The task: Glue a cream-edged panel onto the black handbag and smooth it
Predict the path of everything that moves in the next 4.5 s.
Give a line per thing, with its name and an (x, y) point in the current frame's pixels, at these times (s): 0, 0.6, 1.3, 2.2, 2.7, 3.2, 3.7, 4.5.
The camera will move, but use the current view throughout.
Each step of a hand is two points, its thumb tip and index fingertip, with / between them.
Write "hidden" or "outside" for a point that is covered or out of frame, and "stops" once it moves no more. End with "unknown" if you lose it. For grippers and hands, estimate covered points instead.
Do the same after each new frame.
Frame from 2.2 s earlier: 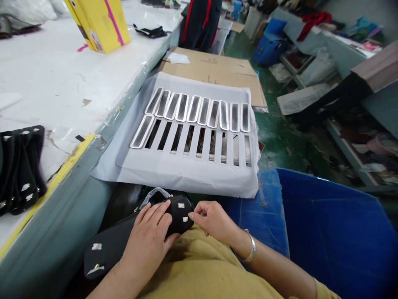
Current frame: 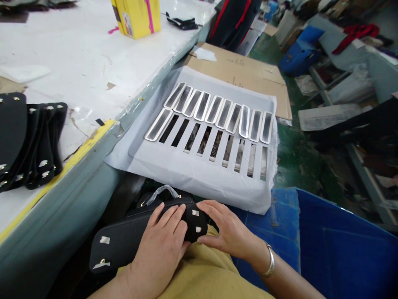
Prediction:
black handbag with studded base panel: (148, 233) (148, 236) (150, 243) (162, 230) (158, 230) (143, 236) (133, 236) (116, 250)
left hand: (186, 234)/(188, 225) (187, 237)/(196, 222) (187, 239)/(196, 224) (164, 247)/(164, 222) (135, 250)/(135, 227) (134, 254)/(135, 227) (87, 263)/(87, 237) (64, 275)/(76, 264)
right hand: (198, 242)/(197, 207) (212, 224)/(208, 209) (214, 225)/(215, 230) (192, 239)/(187, 213) (190, 238)/(186, 213) (141, 260)/(137, 233) (137, 254)/(130, 237) (104, 265)/(97, 251)

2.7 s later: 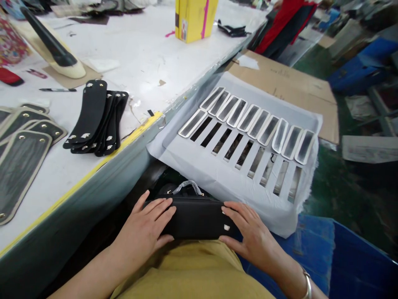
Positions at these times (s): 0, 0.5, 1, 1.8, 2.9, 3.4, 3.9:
black handbag with studded base panel: (194, 218) (182, 220) (174, 217) (163, 224) (167, 218) (170, 219) (169, 228)
left hand: (174, 229)/(176, 210) (172, 233)/(175, 210) (137, 228)/(136, 207) (120, 231)/(126, 226) (130, 227)/(135, 218) (132, 219)/(137, 205) (125, 235)/(134, 231)
right hand: (222, 234)/(221, 211) (180, 239)/(179, 215) (175, 233)/(172, 217) (149, 234)/(146, 220) (149, 234)/(143, 212) (149, 233)/(145, 213) (148, 237)/(143, 216)

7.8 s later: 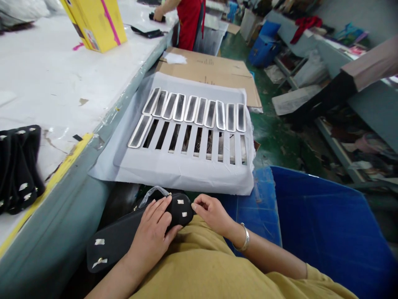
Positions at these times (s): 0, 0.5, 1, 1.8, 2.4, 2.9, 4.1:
left hand: (176, 223)/(170, 226) (178, 223)/(171, 226) (175, 231)/(187, 222) (178, 231)/(185, 227) (174, 225)/(172, 219) (172, 224)/(171, 216) (173, 228)/(181, 215)
right hand: (194, 206)/(195, 210) (188, 209)/(192, 213) (187, 206)/(193, 207) (188, 213)/(195, 215) (188, 207)/(193, 211) stops

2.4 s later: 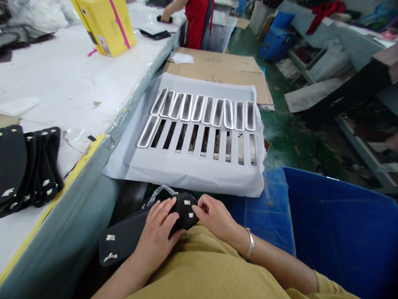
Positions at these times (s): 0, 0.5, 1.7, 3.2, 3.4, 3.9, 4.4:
black handbag with studded base panel: (146, 228) (143, 223) (144, 227) (144, 230) (142, 231) (139, 232) (138, 230)
left hand: (180, 224)/(178, 218) (178, 223)/(178, 215) (179, 228)/(188, 215) (93, 247)/(104, 231) (92, 248)/(104, 233) (89, 246)/(102, 229) (116, 223)/(126, 217)
right hand: (195, 207)/(200, 211) (190, 206)/(199, 215) (192, 205)/(202, 211) (178, 209)/(180, 200) (176, 209)/(178, 203) (168, 210)/(168, 196) (141, 214)/(143, 207)

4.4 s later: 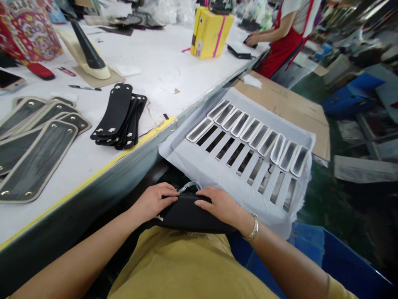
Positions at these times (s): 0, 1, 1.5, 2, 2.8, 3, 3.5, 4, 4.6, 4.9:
black handbag with studded base panel: (189, 213) (189, 214) (190, 217) (191, 218) (197, 217) (196, 219) (195, 215) (193, 211) stops
left hand: (176, 197)/(181, 196) (180, 223)/(182, 198) (184, 209)/(185, 199) (183, 201)/(185, 201) (196, 204)/(197, 206) (198, 203)/(197, 206) (188, 228)/(187, 220) (181, 229)/(190, 223) stops
right hand: (197, 201)/(195, 195) (195, 223)/(196, 201) (187, 214)/(194, 202) (193, 202)/(195, 204) unknown

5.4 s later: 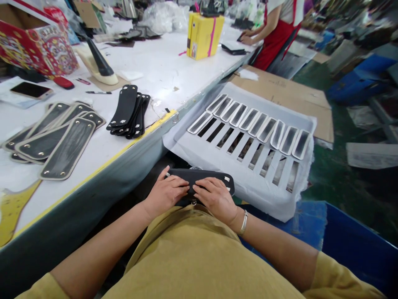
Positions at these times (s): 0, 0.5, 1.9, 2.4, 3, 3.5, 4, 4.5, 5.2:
black handbag with studded base panel: (195, 183) (193, 180) (188, 180) (188, 180) (187, 181) (191, 181) stops
left hand: (186, 192)/(190, 190) (185, 186)/(189, 183) (179, 190)/(177, 167) (180, 189)/(178, 168) (179, 189)/(178, 169) (176, 184)/(170, 162) (179, 185)/(165, 160) (179, 186)/(170, 163) (179, 186)/(170, 162)
right hand: (196, 195)/(192, 189) (195, 188)/(192, 182) (190, 191)/(194, 164) (190, 191)/(198, 174) (186, 189)/(195, 176) (190, 173)/(191, 167) (189, 178)/(192, 173) (186, 173)/(191, 175) (182, 171)/(186, 172)

